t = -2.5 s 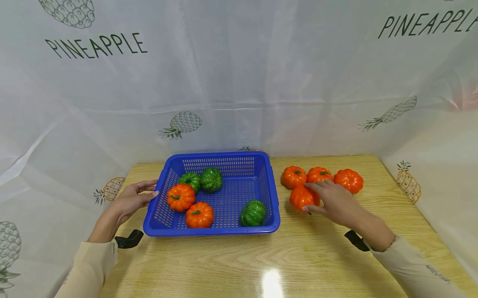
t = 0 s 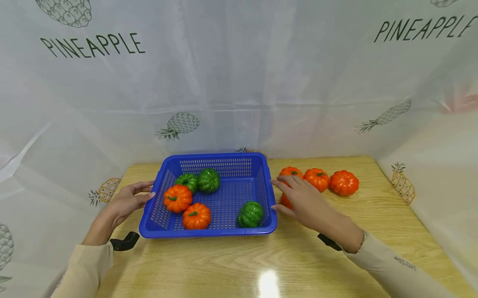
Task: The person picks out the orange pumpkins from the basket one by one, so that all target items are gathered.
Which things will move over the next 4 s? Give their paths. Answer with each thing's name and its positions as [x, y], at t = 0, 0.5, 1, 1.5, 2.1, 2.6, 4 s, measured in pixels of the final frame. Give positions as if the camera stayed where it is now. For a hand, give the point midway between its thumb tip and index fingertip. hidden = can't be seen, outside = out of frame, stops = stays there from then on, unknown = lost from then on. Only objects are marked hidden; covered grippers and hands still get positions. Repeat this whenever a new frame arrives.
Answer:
orange toy pumpkin: [197, 217] [197, 217] [197, 217] [197, 217] [196, 217] [197, 218] [217, 198]
right hand: [274, 196] [237, 202] [212, 208] [201, 213] [199, 218] [198, 220] [219, 198]

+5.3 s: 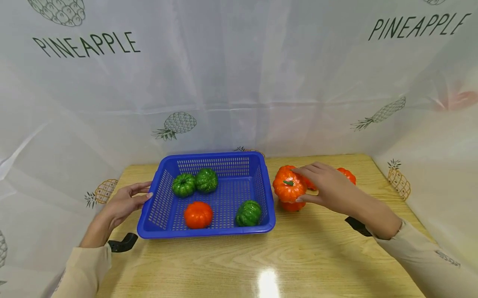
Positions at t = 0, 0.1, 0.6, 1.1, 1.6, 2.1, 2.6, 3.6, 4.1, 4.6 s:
orange toy pumpkin: [290, 186] [294, 187] [315, 192] [323, 195] [325, 201] [321, 203] stops
right hand: [298, 187] [303, 189] [324, 194] [334, 199] [333, 204] [331, 204] [330, 203] [319, 193] [272, 194] [234, 199]

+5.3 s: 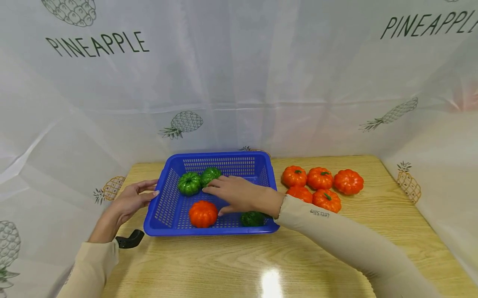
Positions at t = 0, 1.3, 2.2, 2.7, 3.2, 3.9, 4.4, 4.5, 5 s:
orange toy pumpkin: [203, 214] [202, 214] [215, 197] [238, 185] [270, 180] [317, 184] [335, 191] [338, 192] [353, 195]
right hand: [210, 206] [202, 217] [214, 199] [240, 189] [274, 182] [322, 186] [343, 195] [345, 197] [363, 201]

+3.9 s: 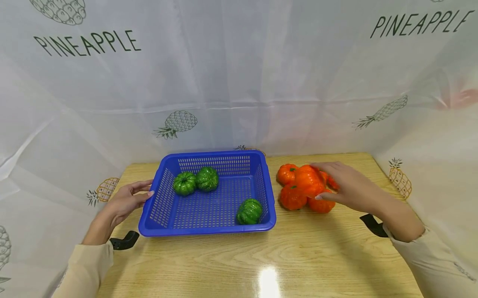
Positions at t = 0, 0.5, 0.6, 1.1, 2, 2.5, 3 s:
orange toy pumpkin: [311, 181] [328, 188] [332, 189] [346, 192] [354, 199] [349, 202] hidden
right hand: [316, 183] [336, 192] [339, 194] [356, 197] [362, 204] [356, 206] unknown

